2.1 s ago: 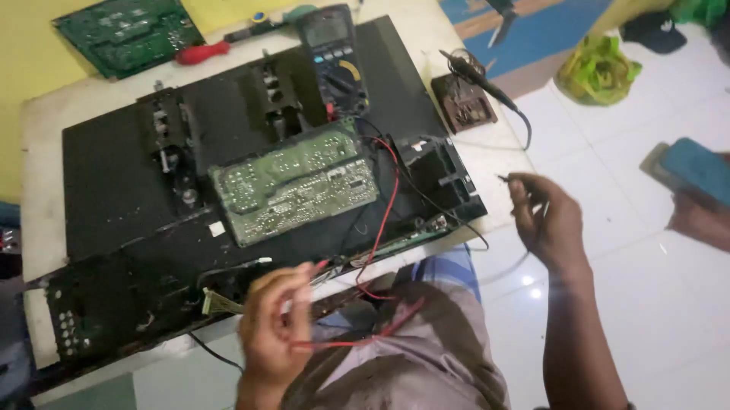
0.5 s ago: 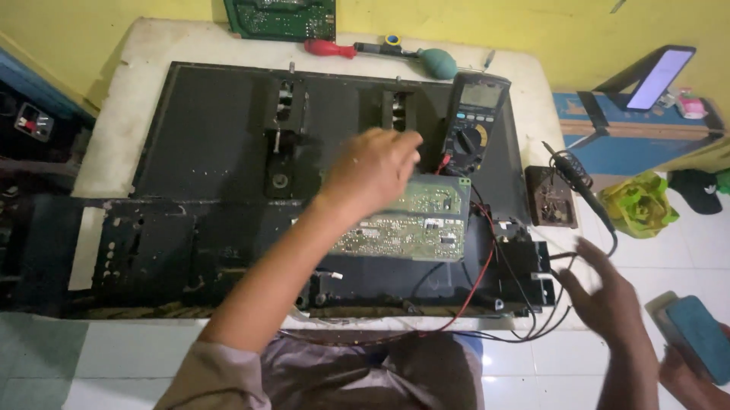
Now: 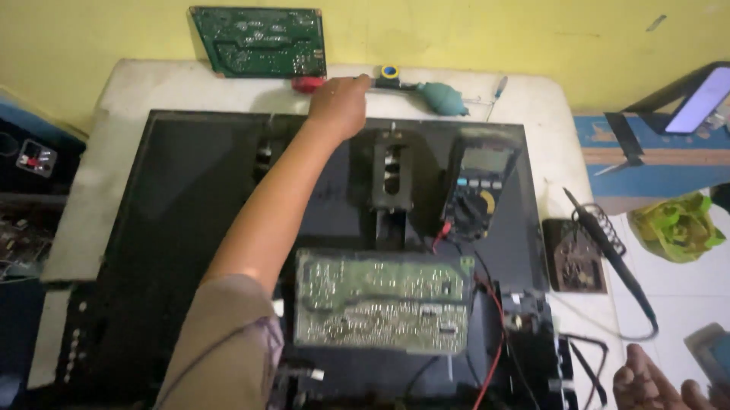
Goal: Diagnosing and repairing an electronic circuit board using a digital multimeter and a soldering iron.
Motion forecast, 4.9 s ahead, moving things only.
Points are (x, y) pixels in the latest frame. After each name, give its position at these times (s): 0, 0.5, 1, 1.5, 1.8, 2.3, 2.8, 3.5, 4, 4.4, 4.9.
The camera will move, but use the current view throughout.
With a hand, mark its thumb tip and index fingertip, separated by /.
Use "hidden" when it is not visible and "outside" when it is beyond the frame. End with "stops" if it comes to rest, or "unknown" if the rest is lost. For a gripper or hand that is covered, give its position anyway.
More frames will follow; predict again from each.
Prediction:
black soldering iron: (605, 247) (605, 247) (621, 272) (637, 273) (634, 280) (675, 331) outside outside outside (523, 393) (450, 387)
small blue spool of solder wire: (389, 74) (389, 74) (392, 70) (395, 65) (383, 64) (271, 165) (323, 323) outside outside outside (309, 353)
left hand: (348, 103)/(362, 90) (365, 90)/(378, 81) (401, 83)/(399, 77) (392, 65)/(396, 62) (389, 71)/(387, 52) (279, 188)/(288, 150) outside outside outside outside (337, 341)/(327, 344)
right hand: (690, 378)/(634, 349) (685, 320)/(674, 327) (651, 296)/(649, 287) (668, 285)/(662, 294) (643, 288)/(645, 287) (702, 356)/(710, 355) outside outside outside outside outside/(455, 405)

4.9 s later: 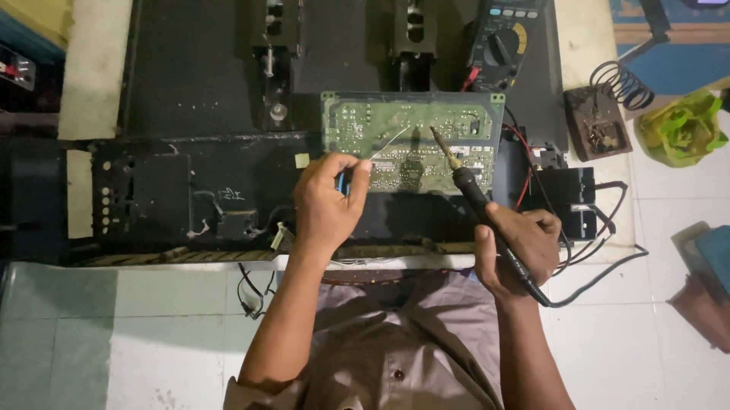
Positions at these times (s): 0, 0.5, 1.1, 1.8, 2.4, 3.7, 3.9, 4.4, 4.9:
black soldering iron: (479, 203) (478, 200) (474, 194) (472, 195) (474, 195) (468, 194) (468, 195) (468, 188) (465, 186)
right hand: (481, 225)/(486, 208) (479, 222)/(486, 205) (474, 217)/(484, 198) (472, 216)/(481, 195) (475, 221)/(485, 197) (472, 218)/(476, 197) (472, 218)/(475, 198) (476, 207)/(480, 188) (472, 206)/(477, 187)

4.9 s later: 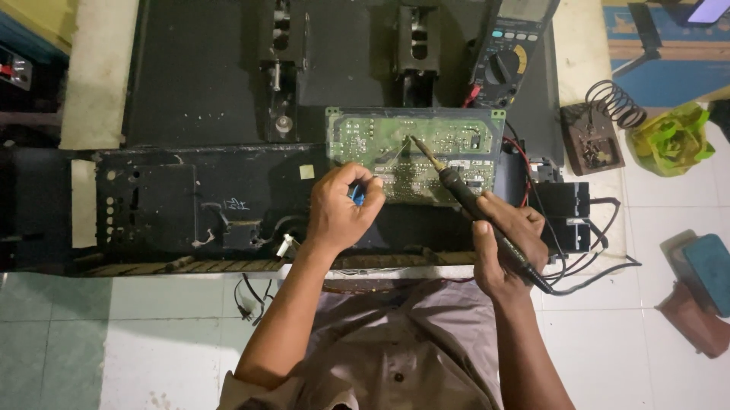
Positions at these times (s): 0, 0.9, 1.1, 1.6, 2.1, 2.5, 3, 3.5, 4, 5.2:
left hand: (377, 183)/(371, 190) (376, 183)/(370, 190) (368, 182)/(364, 189) (370, 182)/(366, 189) (371, 183)/(367, 189) (371, 183)/(367, 190) (372, 188)/(369, 196) (364, 193)/(360, 199) (362, 192)/(360, 199) (375, 168)/(369, 174)
right hand: (475, 221)/(480, 202) (476, 221)/(480, 202) (476, 222)/(481, 201) (472, 221)/(477, 202) (470, 219)/(476, 200) (470, 219)/(475, 201) (485, 225)/(490, 204) (469, 226)/(472, 207) (465, 223)/(464, 204) (487, 210)/(489, 186)

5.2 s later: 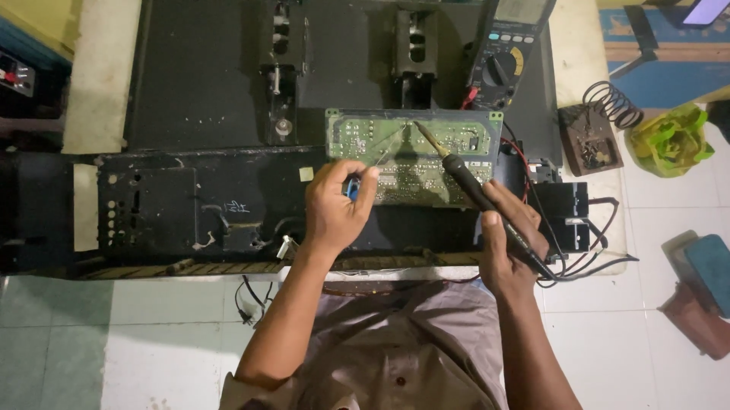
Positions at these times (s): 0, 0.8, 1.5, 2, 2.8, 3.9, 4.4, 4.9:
black soldering iron: (474, 191) (470, 189) (466, 189) (464, 189) (464, 192) (464, 178) (444, 173) (442, 172)
small blue spool of solder wire: (351, 188) (355, 187) (348, 188) (347, 187) (349, 191) (327, 188) stops
left hand: (375, 170)/(369, 176) (379, 167)/(372, 174) (371, 169)/(365, 175) (369, 168)/(362, 175) (368, 176)/(363, 183) (345, 170)/(342, 178) stops
right hand: (486, 211)/(488, 187) (481, 208)/(482, 185) (477, 211)/(480, 186) (471, 211)/(476, 184) (475, 213)/(478, 187) (486, 196)/(480, 174) (468, 189)/(459, 166) (463, 188)/(455, 164)

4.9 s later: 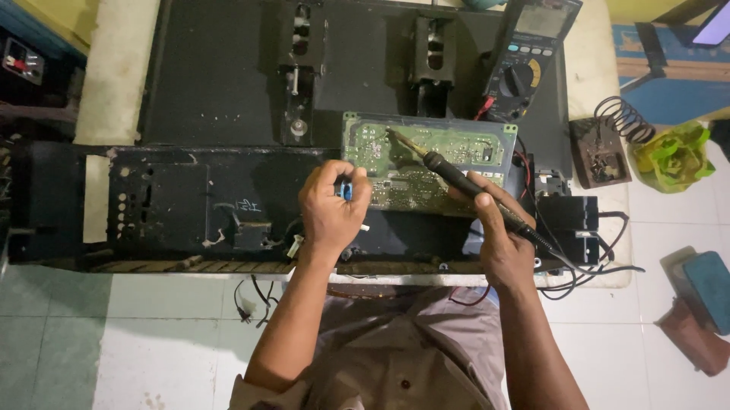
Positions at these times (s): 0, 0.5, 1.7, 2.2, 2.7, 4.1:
right hand: (480, 197)/(472, 173) (481, 197)/(472, 172) (485, 197)/(475, 174) (500, 202)/(487, 181) (487, 198)/(475, 177) (492, 200)/(479, 180)

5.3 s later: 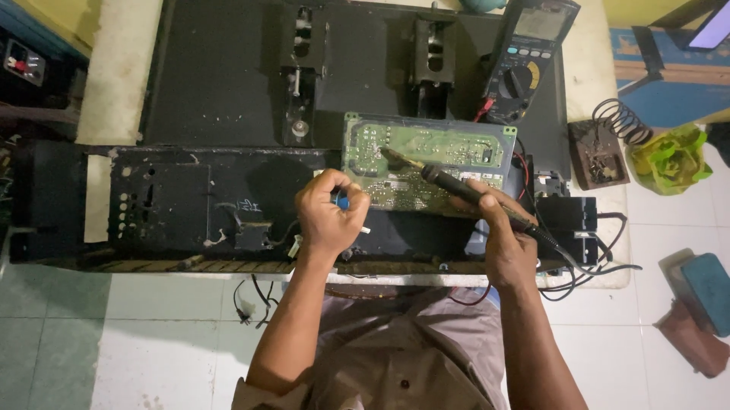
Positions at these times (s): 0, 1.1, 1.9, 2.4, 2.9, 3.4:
black soldering iron: (457, 188) (458, 191) (457, 192) (560, 200) (724, 204) (659, 163)
small blue spool of solder wire: (341, 200) (340, 201) (340, 201) (334, 200) (333, 199) (285, 142)
left hand: (354, 189)/(353, 197) (352, 193)/(351, 200) (353, 191)/(352, 198) (347, 193)/(351, 195) (346, 190)/(348, 196) (305, 126)/(297, 135)
right hand: (484, 201)/(473, 181) (479, 199)/(467, 182) (477, 200)/(466, 184) (586, 221)/(575, 197) outside (684, 173)/(672, 168)

